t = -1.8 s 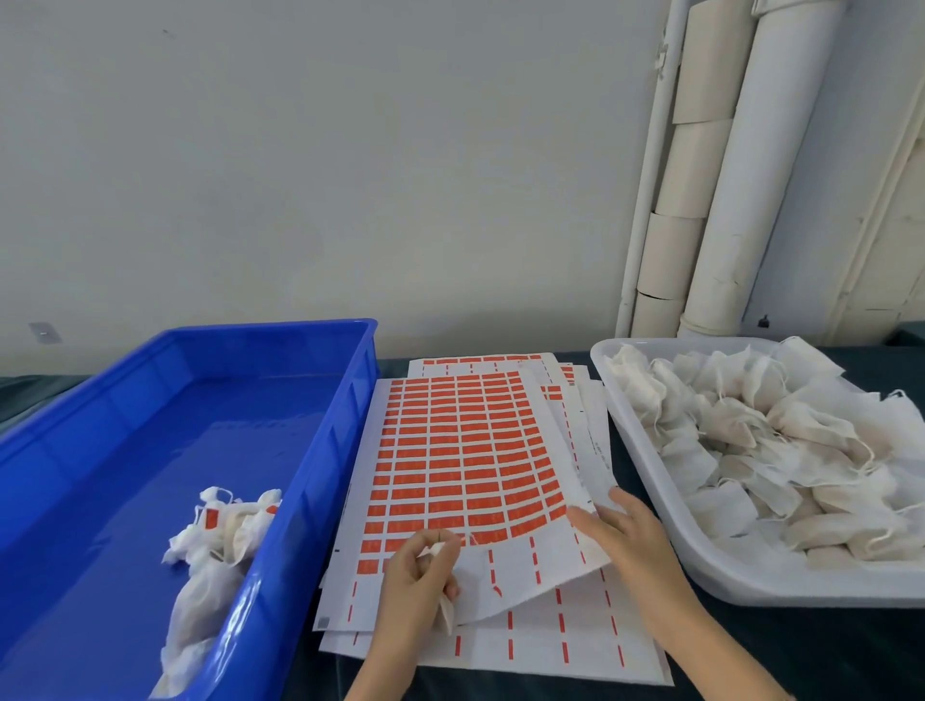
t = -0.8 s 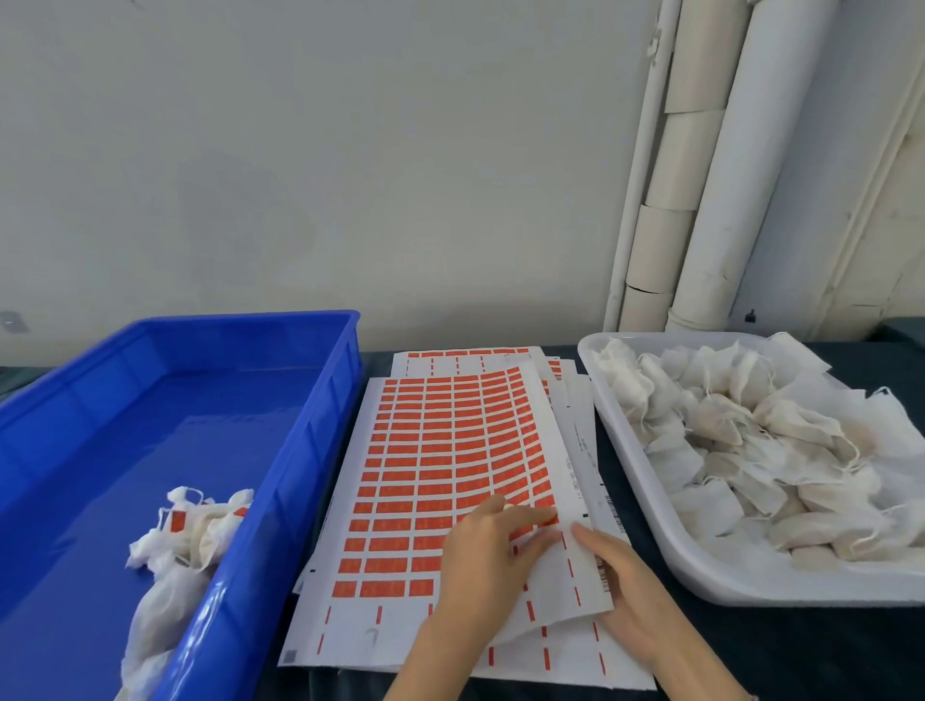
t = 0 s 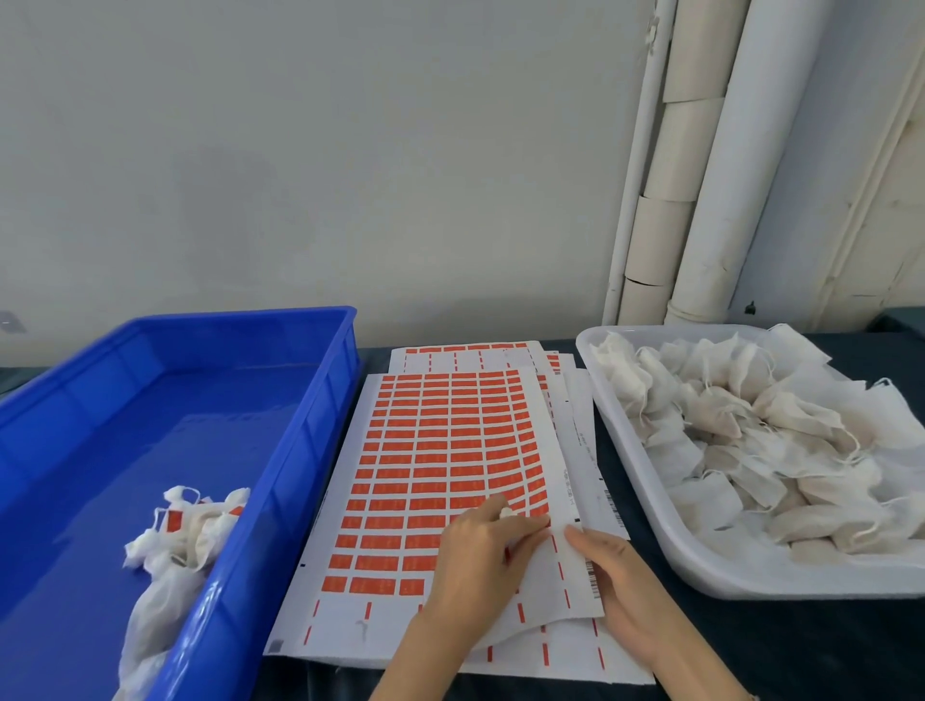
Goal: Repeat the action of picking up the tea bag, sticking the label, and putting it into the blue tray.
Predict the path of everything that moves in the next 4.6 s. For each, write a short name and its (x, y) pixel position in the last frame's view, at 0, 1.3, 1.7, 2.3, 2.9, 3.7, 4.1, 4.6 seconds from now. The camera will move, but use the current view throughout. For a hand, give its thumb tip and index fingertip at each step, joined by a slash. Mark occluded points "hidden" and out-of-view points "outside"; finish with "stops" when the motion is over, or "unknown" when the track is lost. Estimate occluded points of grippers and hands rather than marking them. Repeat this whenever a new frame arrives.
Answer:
white drawstring tea bag: hidden hidden (445, 553) (442, 548) (416, 552) (426, 558) (421, 553) (418, 555)
small red label: hidden (476, 478) (491, 510) (550, 490) (552, 475) (507, 486) (501, 498) (485, 497)
left hand: (555, 536)/(554, 505) (471, 456)/(470, 461) (488, 487)/(490, 496) (485, 500)/(480, 436) (473, 502)/(477, 497) (510, 517)/(510, 510) (490, 494)/(490, 490) (481, 487)/(478, 496)
right hand: (561, 523)/(539, 520) (553, 529)/(564, 503) (482, 509)/(489, 473) (527, 482)/(509, 479) (534, 470)/(488, 494) (504, 489)/(496, 482) (504, 492)/(490, 481) (522, 469)/(492, 455)

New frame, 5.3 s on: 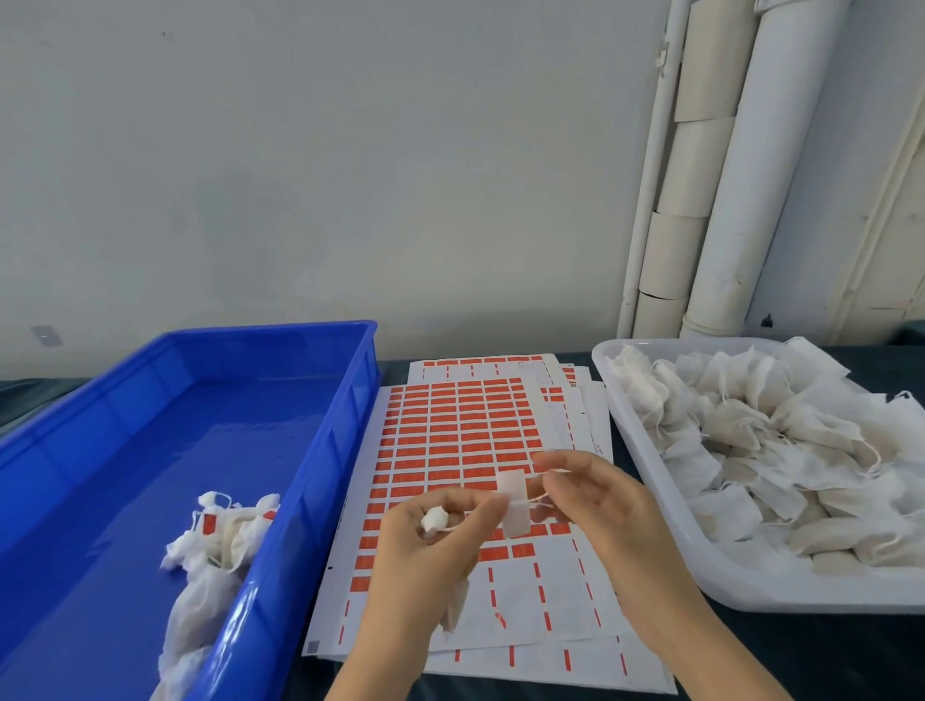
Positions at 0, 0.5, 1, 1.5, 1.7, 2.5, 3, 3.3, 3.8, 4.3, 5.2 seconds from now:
white drawstring tea bag: (448, 575) (447, 589) (440, 589) (443, 597) (443, 596) (450, 594) (389, 555) (225, 554) (234, 529) (228, 517) (228, 517)
small red label: (513, 503) (517, 508) (515, 511) (511, 517) (510, 516) (511, 520) (402, 511) (340, 509) (260, 507) (200, 506) (200, 506)
left hand: (504, 488)/(499, 497) (515, 513)/(521, 505) (503, 505)/(505, 514) (497, 517)/(468, 551) (499, 519)/(466, 548) (510, 505)/(512, 506) (376, 525)/(384, 500) (230, 506)/(236, 497) (209, 496)/(207, 490) (357, 497)/(346, 459) (604, 576)/(580, 522)
right hand: (541, 474)/(536, 455) (519, 499)/(520, 492) (526, 498)/(514, 476) (527, 522)/(510, 503) (527, 523)/(511, 503) (515, 510)/(509, 500) (427, 498)/(416, 464) (219, 524)/(217, 517) (218, 482)/(235, 497) (397, 519)/(401, 489) (732, 453)/(717, 439)

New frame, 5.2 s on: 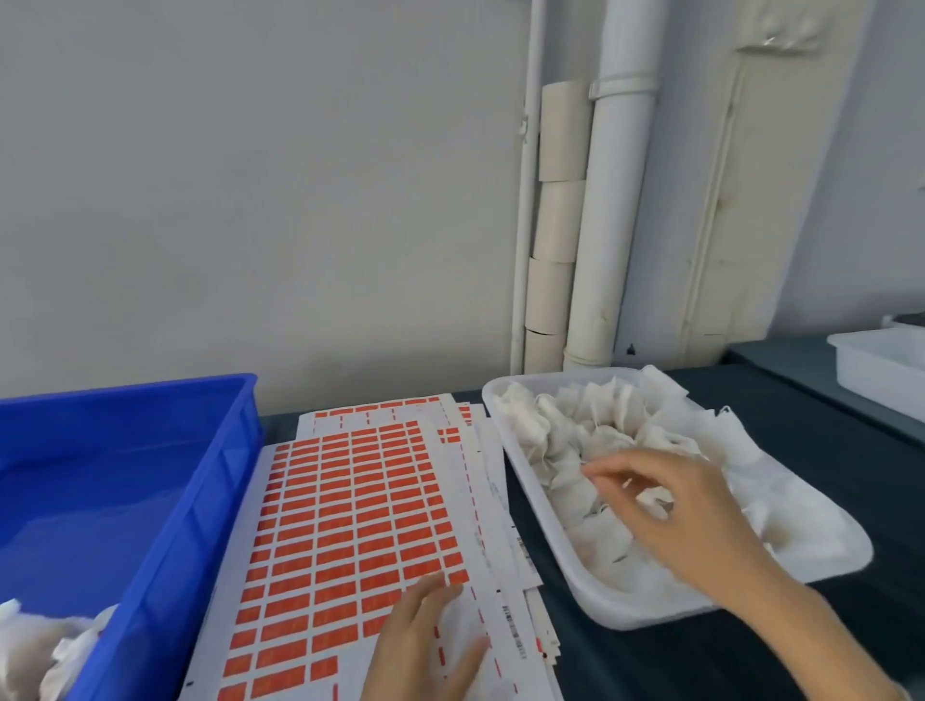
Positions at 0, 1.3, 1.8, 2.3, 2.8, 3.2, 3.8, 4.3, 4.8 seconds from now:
white drawstring tea bag: hidden (576, 483) (410, 525) (382, 628) (381, 638) (362, 604) (349, 578) (364, 578) (375, 599)
left hand: (499, 624)/(475, 569) (554, 436)/(566, 449) (425, 486)/(405, 481) (396, 529)/(407, 550) (401, 536)/(393, 569) (361, 556)/(379, 570) (380, 571)/(367, 542) (350, 554)/(363, 540) (374, 557)/(396, 560)
right hand: (593, 485)/(578, 473) (568, 435)/(556, 428) (442, 466)/(432, 454) (392, 534)/(383, 524) (387, 495)/(388, 495) (418, 471)/(420, 471) (389, 606)/(390, 613) (401, 564)/(399, 547) (388, 572)/(396, 553)

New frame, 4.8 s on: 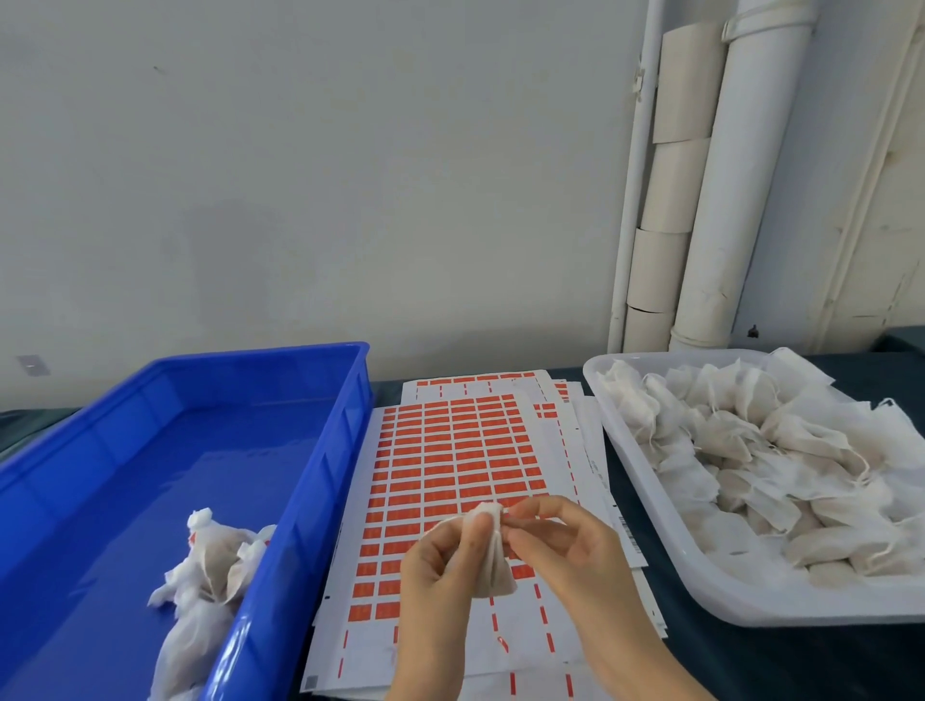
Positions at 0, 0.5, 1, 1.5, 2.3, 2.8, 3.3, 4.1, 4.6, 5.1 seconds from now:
white drawstring tea bag: (488, 551) (487, 561) (490, 557) (498, 563) (499, 564) (492, 566) (497, 570) (477, 567) (499, 573) (433, 596)
left hand: (488, 513)/(507, 518) (480, 521)/(480, 524) (481, 524)/(499, 517) (501, 527)/(498, 516) (495, 535)/(516, 529) (497, 542)/(505, 521) (495, 530)/(509, 519) (498, 514)/(498, 519) (517, 520)/(509, 519) (436, 538)/(443, 542)
right hand: (499, 529)/(506, 513) (503, 520)/(509, 515) (497, 540)/(494, 519) (504, 545)/(496, 525) (505, 553)/(504, 530) (505, 532)/(504, 526) (495, 517)/(498, 518) (512, 487)/(513, 473) (509, 481)/(512, 477) (538, 578)/(535, 529)

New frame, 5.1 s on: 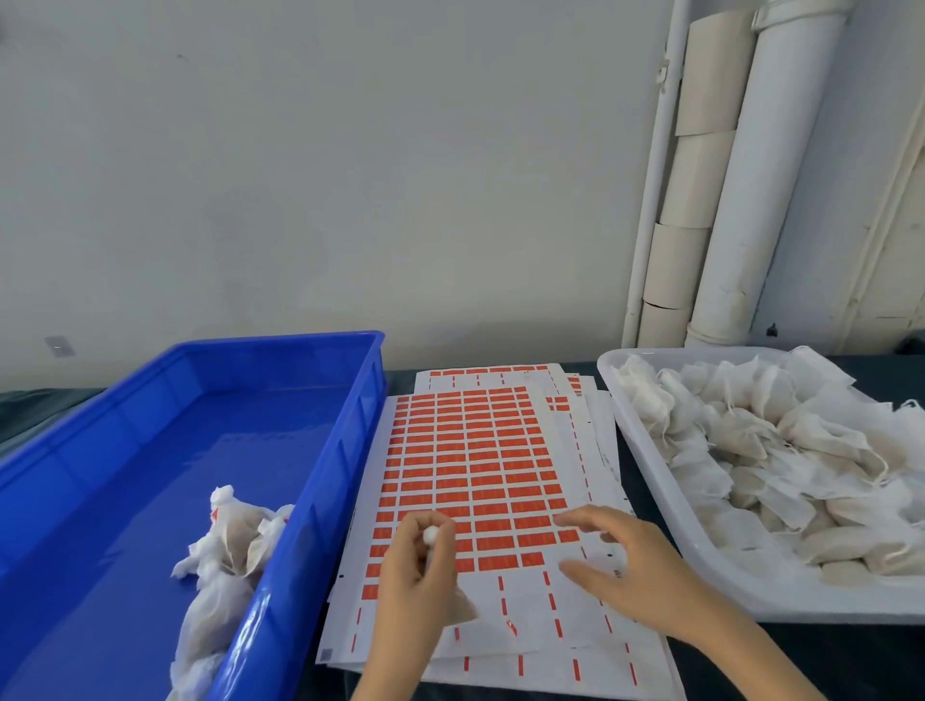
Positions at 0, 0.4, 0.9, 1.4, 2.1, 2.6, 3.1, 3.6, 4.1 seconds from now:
white drawstring tea bag: (445, 578) (467, 605) (474, 610) (479, 597) hidden hidden hidden (501, 578) (503, 575)
small red label: (499, 562) (499, 562) (499, 562) (499, 562) (519, 552) (522, 554) stops
left hand: (450, 523)/(456, 527) (478, 546)/(490, 548) (489, 553)/(498, 553) (508, 572)/(517, 567) (551, 558)/(537, 532) (547, 562)/(542, 534) (542, 557)/(544, 541) stops
right hand: (549, 565)/(547, 518) (550, 641)/(536, 571) (569, 534)/(568, 516) (554, 563)/(550, 539) (568, 556)/(554, 543) stops

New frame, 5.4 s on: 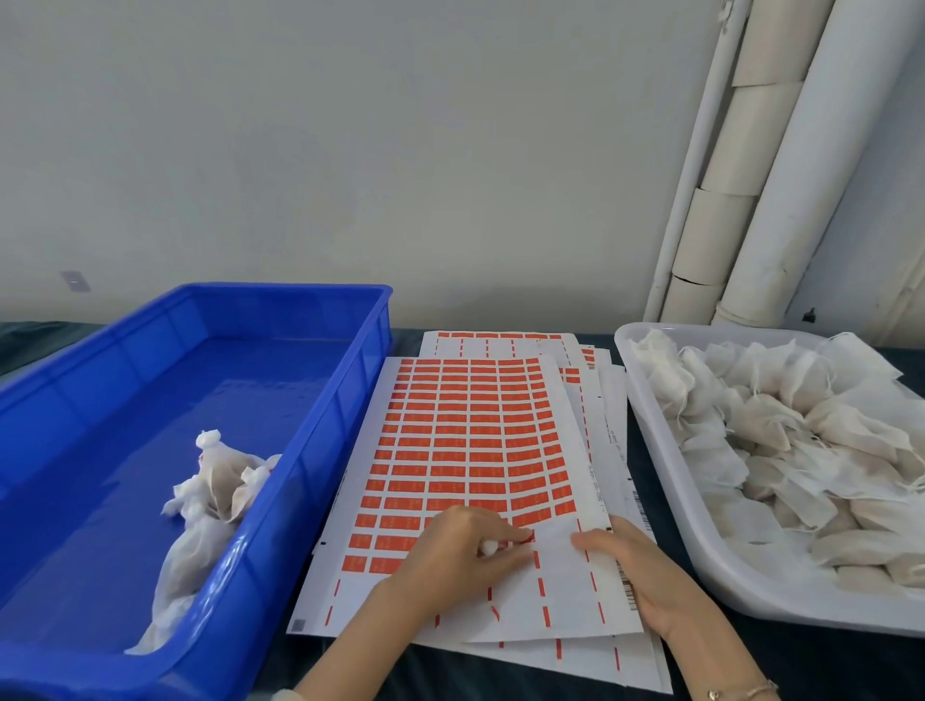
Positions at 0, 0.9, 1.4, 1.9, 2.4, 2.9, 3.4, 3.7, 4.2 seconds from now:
white drawstring tea bag: (490, 548) (500, 549) (488, 528) (432, 515) (459, 535) (458, 542) (426, 538) (434, 545) (440, 534)
small red label: (520, 536) (525, 533) (501, 520) (476, 484) (514, 493) (534, 509) (574, 470) (548, 477) (526, 496)
left hand: (534, 547)/(538, 521) (539, 535)/(545, 513) (526, 514)/(523, 505) (467, 462)/(470, 469) (512, 468)/(522, 481) (468, 438)/(503, 435) (493, 500)/(493, 489) (516, 515)/(516, 504) (519, 495)/(512, 484)
right hand: (559, 537)/(549, 517) (553, 530)/(548, 505) (550, 532)/(547, 505) (549, 529)/(582, 475) (508, 488)/(512, 452) (520, 498)/(500, 543) (563, 456)/(534, 468) (543, 474)/(539, 452) (528, 492)/(518, 470)

